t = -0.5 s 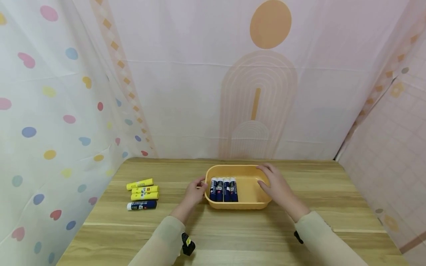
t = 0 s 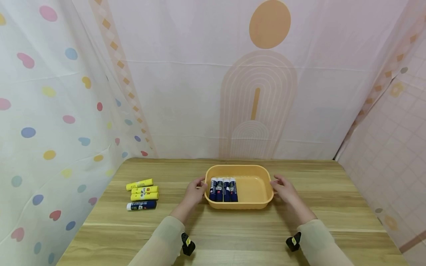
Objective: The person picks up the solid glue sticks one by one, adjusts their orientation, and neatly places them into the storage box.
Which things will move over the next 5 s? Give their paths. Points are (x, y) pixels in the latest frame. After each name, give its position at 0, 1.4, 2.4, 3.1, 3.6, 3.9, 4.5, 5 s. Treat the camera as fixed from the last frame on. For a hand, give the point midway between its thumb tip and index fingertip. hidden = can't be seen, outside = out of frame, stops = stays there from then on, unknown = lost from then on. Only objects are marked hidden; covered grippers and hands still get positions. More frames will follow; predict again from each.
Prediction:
dark blue glue stick: (142, 205) (145, 205) (160, 193) (178, 188) (178, 190) (177, 197) (175, 203) (174, 206)
left hand: (197, 179) (138, 201) (155, 188) (169, 181) (170, 181) (170, 188) (168, 195) (166, 195)

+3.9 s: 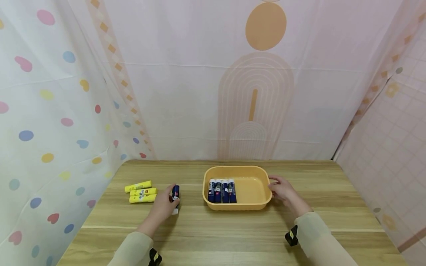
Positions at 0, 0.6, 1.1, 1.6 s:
dark blue glue stick: (176, 199) (174, 204) (173, 208) (174, 208)
left hand: (168, 189) (167, 196) (165, 197) (167, 203)

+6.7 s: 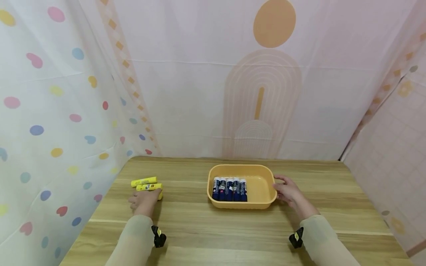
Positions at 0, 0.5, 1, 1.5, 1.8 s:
yellow glue stick: hidden (148, 199) (146, 195) (143, 190) (151, 182)

